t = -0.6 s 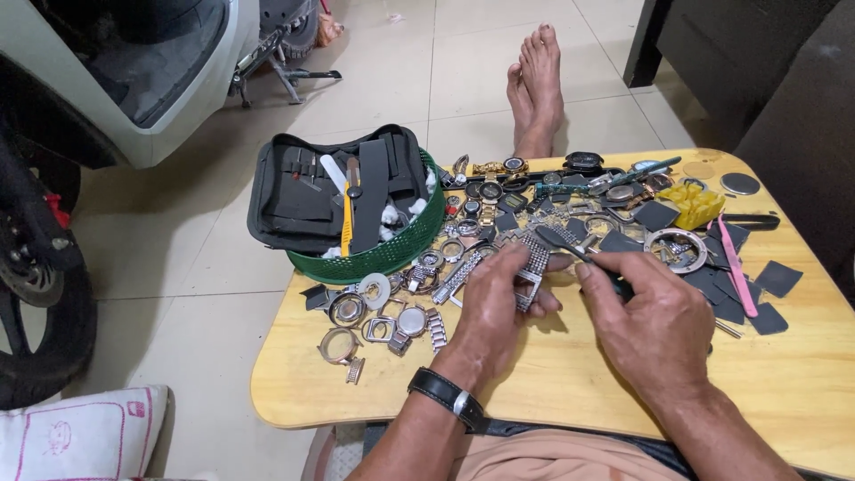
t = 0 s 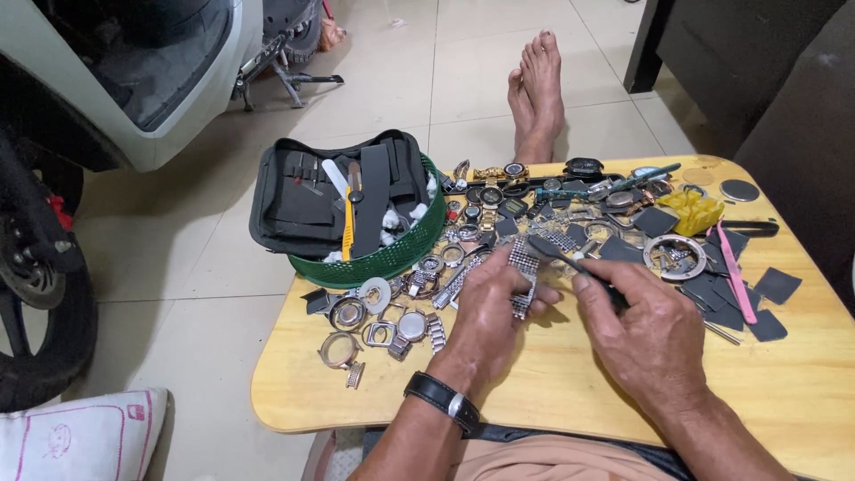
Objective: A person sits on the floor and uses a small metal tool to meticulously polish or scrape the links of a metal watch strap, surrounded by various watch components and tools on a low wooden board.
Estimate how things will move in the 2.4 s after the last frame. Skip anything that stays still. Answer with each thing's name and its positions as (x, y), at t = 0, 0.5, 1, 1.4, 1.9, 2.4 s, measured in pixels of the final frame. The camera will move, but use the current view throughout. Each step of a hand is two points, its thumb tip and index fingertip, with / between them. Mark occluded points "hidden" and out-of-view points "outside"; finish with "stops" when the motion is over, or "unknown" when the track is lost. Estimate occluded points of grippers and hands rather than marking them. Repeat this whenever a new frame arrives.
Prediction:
dark-handled small brush: (566, 262) (564, 272) (565, 268) (580, 253) (561, 269) (588, 254)
left hand: (524, 284)/(524, 236) (530, 278)/(548, 254) (535, 276)/(540, 241) (534, 289)/(552, 246) (520, 282)/(522, 239) (521, 286)/(525, 241)
right hand: (587, 284)/(587, 267) (589, 283)/(586, 283) (590, 277)/(589, 277) (597, 260)/(601, 267) (587, 278)/(588, 277) (606, 262)/(612, 267)

